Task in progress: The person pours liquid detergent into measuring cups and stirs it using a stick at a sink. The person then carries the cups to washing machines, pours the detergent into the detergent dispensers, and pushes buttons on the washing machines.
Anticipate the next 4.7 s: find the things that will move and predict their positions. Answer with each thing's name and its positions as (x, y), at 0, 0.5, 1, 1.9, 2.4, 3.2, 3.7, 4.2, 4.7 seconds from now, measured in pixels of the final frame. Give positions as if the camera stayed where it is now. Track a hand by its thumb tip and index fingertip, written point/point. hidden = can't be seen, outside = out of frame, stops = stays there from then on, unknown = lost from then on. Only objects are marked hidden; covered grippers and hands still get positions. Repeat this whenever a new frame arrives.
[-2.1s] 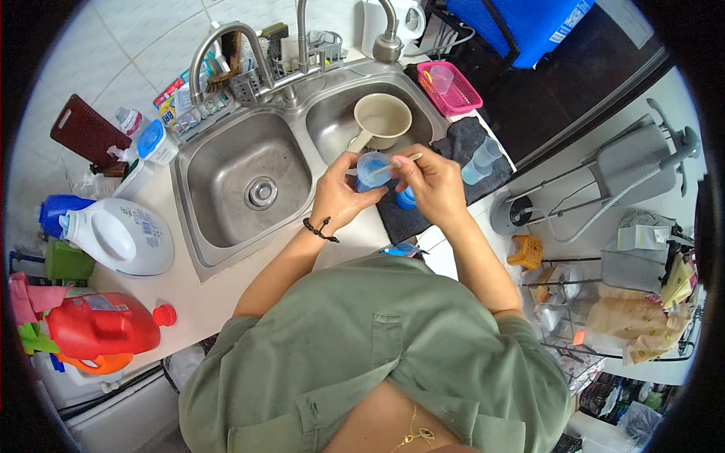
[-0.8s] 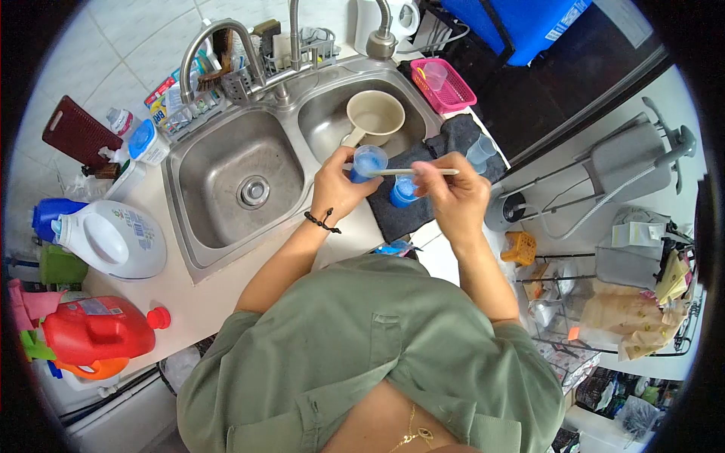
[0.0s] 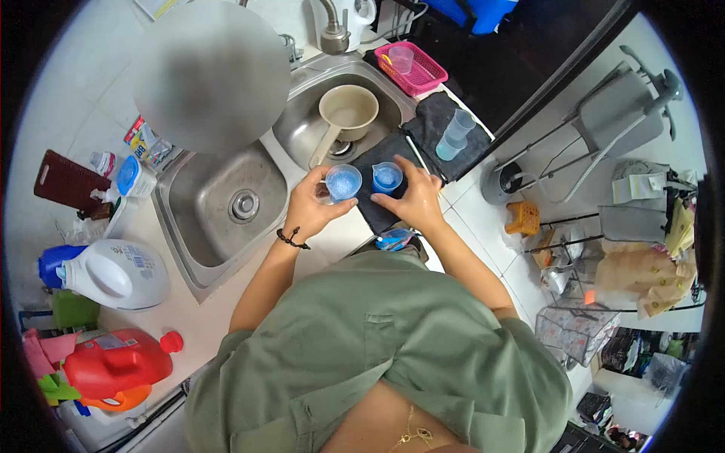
wide clear plastic measuring cup: (342, 183) (381, 185) (542, 169) (623, 281) (622, 343) (622, 395) (621, 410) (618, 422) (615, 428)
clear plastic measuring cup with spout: (386, 178) (471, 168) (594, 216) (620, 329) (618, 369) (629, 405) (628, 416) (624, 429) (613, 441)
left hand: (353, 201)/(340, 176) (390, 206)/(386, 173) (542, 188)/(546, 160) (618, 284)/(626, 284) (620, 342)/(623, 346) (621, 394)/(623, 396) (621, 408)/(622, 410) (617, 421)/(618, 422) (615, 427)/(615, 430)
right hand: (378, 197)/(397, 164) (437, 186)/(453, 165) (564, 219)/(574, 217) (613, 322)/(613, 333) (617, 363)/(614, 374) (626, 401)/(624, 407) (625, 412)/(622, 417) (621, 426)/(619, 429) (612, 437)/(609, 443)

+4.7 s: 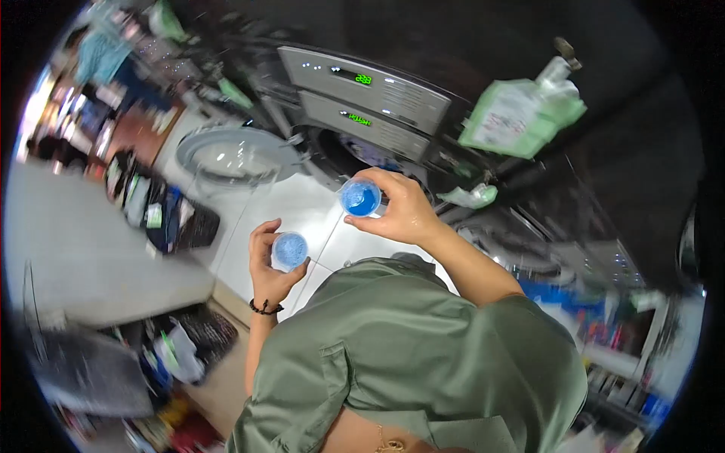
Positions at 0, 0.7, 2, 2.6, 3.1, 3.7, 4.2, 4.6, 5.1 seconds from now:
wide clear plastic measuring cup: (290, 250) (420, 255) (431, 292) (380, 270) (196, 243) (164, 260) (172, 238) (221, 231) (275, 193)
clear plastic measuring cup with spout: (360, 197) (489, 319) (428, 340) hidden hidden hidden hidden hidden (420, 335)
round chrome-rimmed washer door: (236, 157) (236, 157) (236, 157) (236, 157) (234, 155) (242, 173) (291, 198) (327, 186) (355, 177)
left hand: (306, 259)/(287, 241) (420, 272)/(428, 244) (424, 303)/(439, 286) (384, 288)/(384, 258) (207, 250)/(195, 233) (173, 261)/(159, 252) (183, 242)/(169, 228) (233, 242)/(220, 219) (283, 207)/(279, 179)
right hand: (353, 221)/(359, 181) (465, 310)/(492, 305) (424, 338)/(430, 353) (404, 262)/(409, 253) (210, 154)/(205, 139) (177, 163)/(194, 153) (237, 215)/(247, 190) (327, 212)/(343, 206) (417, 222)/(408, 209)

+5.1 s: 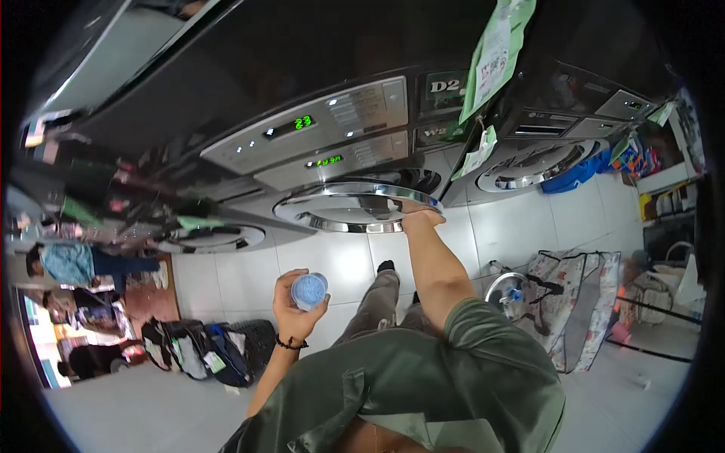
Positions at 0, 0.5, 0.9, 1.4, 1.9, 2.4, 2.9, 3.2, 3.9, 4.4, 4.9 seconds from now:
wide clear plastic measuring cup: (309, 291) (312, 247) (346, 257) (387, 277) (307, 237) (211, 220) (205, 227) (212, 228) (209, 228) (194, 234) (202, 213)
round chrome-rimmed washer door: (358, 208) (349, 198) (258, 245) stops
dark-fronted detergent drawer: (236, 190) (236, 190) (236, 190) (236, 190) (235, 194) (224, 214) (228, 240) (230, 242) (225, 245) stops
left hand: (327, 298)/(302, 276) (328, 259)/(308, 232) (363, 272)/(340, 245) (391, 298)/(370, 265) (229, 196)/(235, 189) (220, 215)/(230, 211) (236, 275)/(247, 269) stops
right hand: (444, 208)/(427, 202) (437, 171)/(423, 166) (380, 265)/(373, 227) (373, 297)/(378, 264) (291, 257)/(303, 224) (205, 242)/(214, 208) (204, 243)/(210, 217) (216, 239)/(220, 216) (218, 223)/(209, 213) (194, 229)/(186, 226) (204, 227)/(205, 207)

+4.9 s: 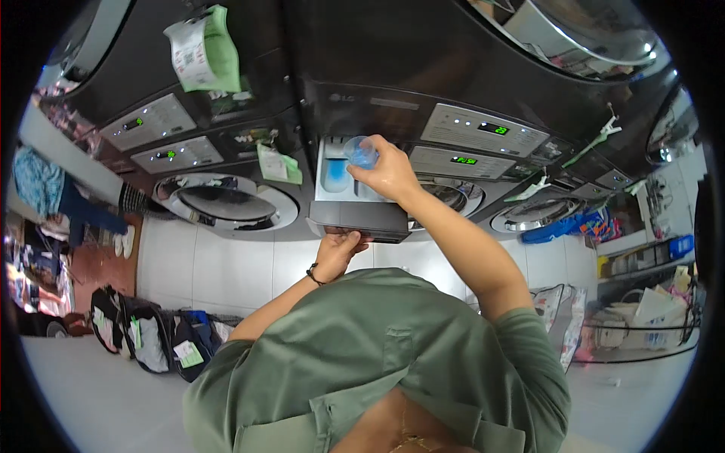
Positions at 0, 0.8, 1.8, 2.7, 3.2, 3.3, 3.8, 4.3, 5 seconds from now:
wide clear plastic measuring cup: (361, 153) (474, 176) (463, 195) (525, 241) (518, 257) (517, 259) (520, 248) (533, 240) (521, 231)
dark-fronted detergent drawer: (358, 197) (375, 153) (381, 149) (381, 149) (381, 149) hidden hidden hidden hidden
left hand: (355, 230)/(362, 228) (359, 144)/(360, 151) (361, 199)/(352, 194) (528, 257)/(525, 233) (521, 266)/(516, 244) (520, 269)/(515, 246) (523, 257)/(516, 235) (535, 251)/(533, 228) (524, 245)/(520, 220)
right hand: (358, 168)/(365, 149) (461, 183)/(491, 169) (450, 202)/(476, 180) (570, 193)/(565, 193) (562, 220)/(554, 220) (564, 222)/(556, 223) (572, 210)/(561, 209) (567, 191)/(562, 189) (571, 192)/(564, 187)

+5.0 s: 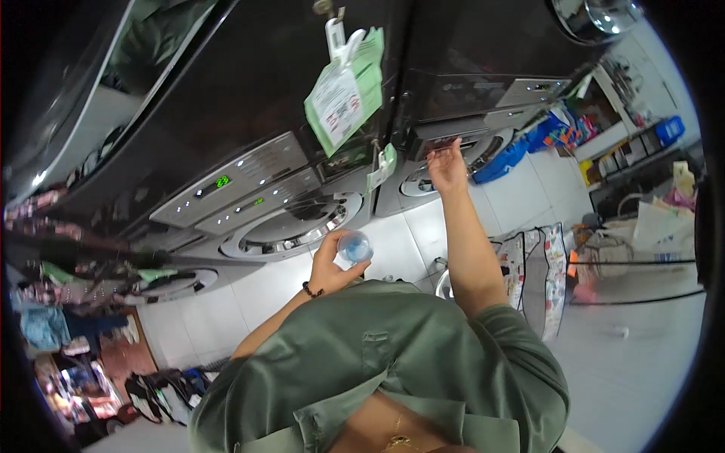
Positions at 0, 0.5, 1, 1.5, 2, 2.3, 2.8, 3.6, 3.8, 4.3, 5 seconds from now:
wide clear plastic measuring cup: (355, 248) (383, 239) (431, 239) (443, 270) (424, 269) (424, 266) (458, 266) (420, 226) (411, 223) stops
clear plastic measuring cup with spout: (464, 285) (464, 285) (464, 285) (464, 285) (464, 284) (468, 284) (512, 252) (483, 144) (463, 147) (453, 153) (455, 138)
dark-fronted detergent drawer: (447, 138) (448, 139) (464, 165) (458, 165) stops
left hand: (366, 263)/(350, 234) (392, 255)/(382, 223) (438, 256)/(429, 221) (443, 281)/(445, 253) (425, 282)/(427, 258) (425, 279)/(426, 256) (462, 278)/(460, 252) (432, 240)/(418, 210) (424, 234)/(409, 205) (416, 234)/(400, 209) (417, 233)/(401, 206)
right hand: (460, 138)/(445, 135) (464, 149)/(451, 143) (489, 197)/(477, 192) (460, 276)/(467, 275) (460, 277)/(470, 286) (465, 277)/(472, 283) (507, 253)/(517, 248) (480, 159)/(488, 133) (464, 161)/(471, 135) (465, 163)/(469, 143) (466, 139)/(449, 129)

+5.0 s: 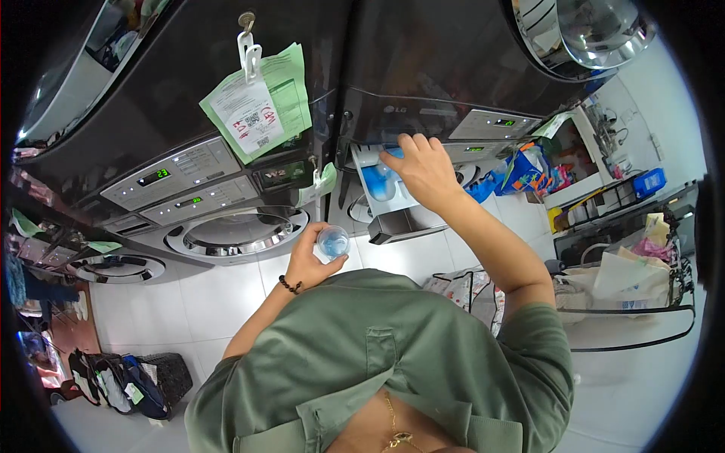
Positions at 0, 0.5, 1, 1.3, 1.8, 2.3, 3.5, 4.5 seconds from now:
wide clear plastic measuring cup: (332, 242) (331, 237) (329, 233) (332, 232) (377, 225) (395, 248) (419, 217) (478, 204)
clear plastic measuring cup with spout: (392, 164) (394, 146) (385, 170) (392, 165) (414, 171) (407, 203) (428, 176) (485, 172)
dark-fronted detergent drawer: (399, 193) (399, 193) (399, 193) (399, 193) (399, 193) (408, 183) (390, 159) (390, 159)
left hand: (343, 257)/(329, 227) (344, 253)/(329, 224) (341, 250)/(326, 216) (344, 249)/(333, 215) (381, 250)/(389, 214) (394, 271)/(413, 236) (420, 239)/(434, 206) (479, 221)/(489, 197)
right hand: (403, 167)/(387, 155) (403, 158)/(382, 146) (394, 177)/(379, 168) (402, 178)/(386, 166) (402, 188)/(412, 165) (434, 226)/(430, 222) (477, 165)/(493, 153) (465, 177)/(475, 159)

